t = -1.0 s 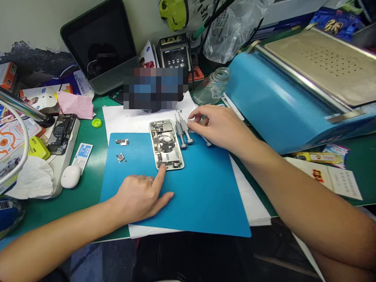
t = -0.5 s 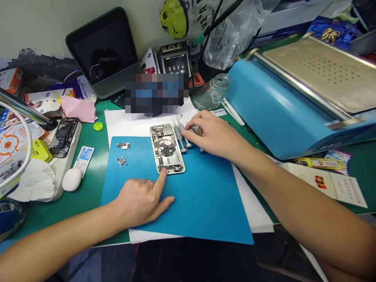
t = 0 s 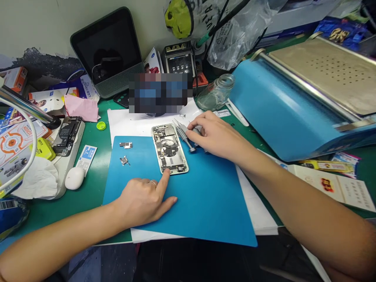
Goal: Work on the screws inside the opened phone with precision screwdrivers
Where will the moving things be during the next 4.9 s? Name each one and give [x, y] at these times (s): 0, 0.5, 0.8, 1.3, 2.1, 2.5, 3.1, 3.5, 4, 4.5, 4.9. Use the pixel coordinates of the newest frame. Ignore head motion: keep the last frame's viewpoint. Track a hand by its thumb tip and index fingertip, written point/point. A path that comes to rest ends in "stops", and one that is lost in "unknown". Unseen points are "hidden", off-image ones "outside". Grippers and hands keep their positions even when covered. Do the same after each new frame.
grey precision screwdriver: [192, 131] [189, 131] [191, 130] [191, 127] [185, 136] [168, 169] [169, 176] [170, 174] [171, 173] [170, 171] [189, 160]
left hand: [177, 198]/[168, 171] [178, 202]/[171, 173] [178, 202]/[171, 174] [178, 202]/[171, 175] [178, 205]/[175, 181] [184, 227]/[181, 209] [185, 239]/[178, 223] [184, 238]/[176, 222] [185, 238]/[175, 222] [185, 234]/[175, 222] [165, 174]/[164, 159]
right hand: [186, 131]/[188, 132] [186, 135]/[190, 134] [186, 131]/[190, 134] [185, 127]/[190, 132] [184, 138]/[179, 135] [172, 172]/[165, 170] [172, 176]/[167, 174] [173, 176]/[168, 173] [174, 175]/[171, 176] [174, 173]/[170, 175] [181, 161]/[181, 166]

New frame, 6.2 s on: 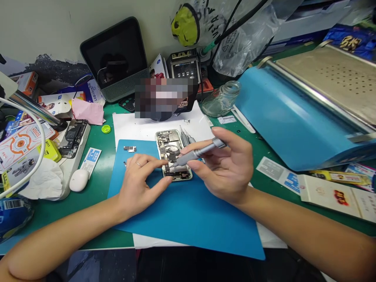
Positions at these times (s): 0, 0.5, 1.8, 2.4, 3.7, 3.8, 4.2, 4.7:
left hand: [171, 175]/[169, 164] [168, 173]/[169, 170] [168, 173]/[171, 173] stops
right hand: [190, 164]/[213, 132] [192, 160]/[211, 129] [186, 165]/[210, 133] [186, 166]/[210, 134] [187, 166]/[211, 134] [187, 167]/[209, 136] [185, 167]/[205, 135] [184, 168]/[203, 137]

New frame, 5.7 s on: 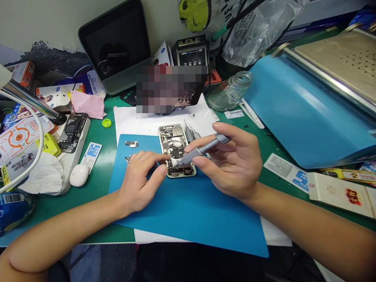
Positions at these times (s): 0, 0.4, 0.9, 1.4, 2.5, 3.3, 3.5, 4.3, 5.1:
grey precision screwdriver: [200, 150] [202, 151] [185, 162] [180, 164] [178, 169] [179, 168] [177, 171] stops
left hand: [165, 166]/[171, 162] [164, 169]/[167, 167] [168, 174]/[167, 171] stops
right hand: [193, 160]/[215, 126] [193, 159]/[227, 131] [184, 168]/[195, 148] [181, 170]/[181, 153] [184, 171]/[177, 163] [185, 168]/[179, 164] [184, 169]/[176, 166] [182, 171]/[174, 168] [179, 172]/[174, 167]

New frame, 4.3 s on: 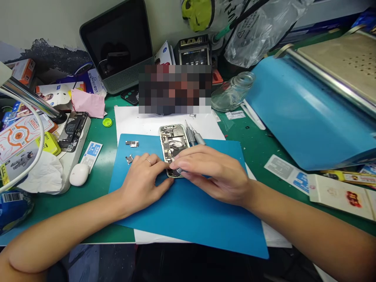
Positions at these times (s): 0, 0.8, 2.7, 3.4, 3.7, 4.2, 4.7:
grey precision screwdriver: [178, 171] [178, 171] [207, 148] [212, 150] stops
right hand: [184, 172]/[175, 168] [180, 173]/[175, 167] [215, 155]/[202, 154] [205, 164]/[198, 152] [202, 165]/[194, 149] [202, 165]/[196, 151] [204, 163]/[201, 160]

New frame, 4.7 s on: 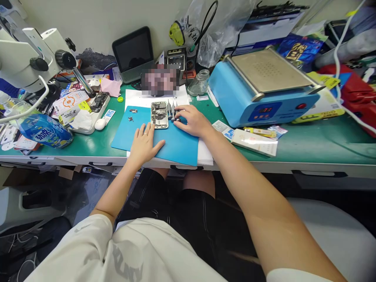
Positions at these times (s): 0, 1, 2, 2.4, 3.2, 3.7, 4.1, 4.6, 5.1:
dark-handled precision screwdriver: [169, 110] [169, 110] [169, 110] [173, 115] [186, 106] [183, 110] [183, 113] [173, 112] [164, 108]
right hand: [175, 123]/[174, 121] [173, 122]/[168, 116] [175, 120]/[169, 122] [173, 123]/[170, 123] [197, 99]/[193, 100] [180, 113]/[179, 98] [176, 119]/[181, 96] [167, 119]/[163, 96] [162, 116]/[161, 93]

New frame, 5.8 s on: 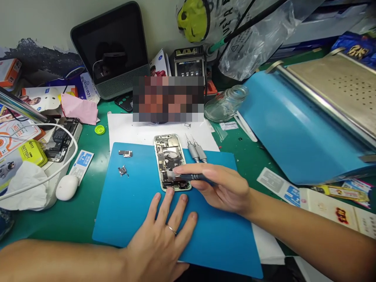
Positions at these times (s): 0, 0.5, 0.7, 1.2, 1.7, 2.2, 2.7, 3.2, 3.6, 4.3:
dark-handled precision screwdriver: [193, 177] [188, 176] [187, 180] [182, 180] [180, 184] [181, 181] [183, 184] [184, 183] stops
right hand: [190, 184]/[207, 173] [187, 184]/[197, 168] [186, 186]/[194, 171] [184, 185]/[186, 174] [179, 189]/[178, 184] [182, 186]/[183, 176] [187, 188]/[181, 186] [183, 187]/[182, 181] [181, 186]/[182, 178] [183, 186]/[191, 172]

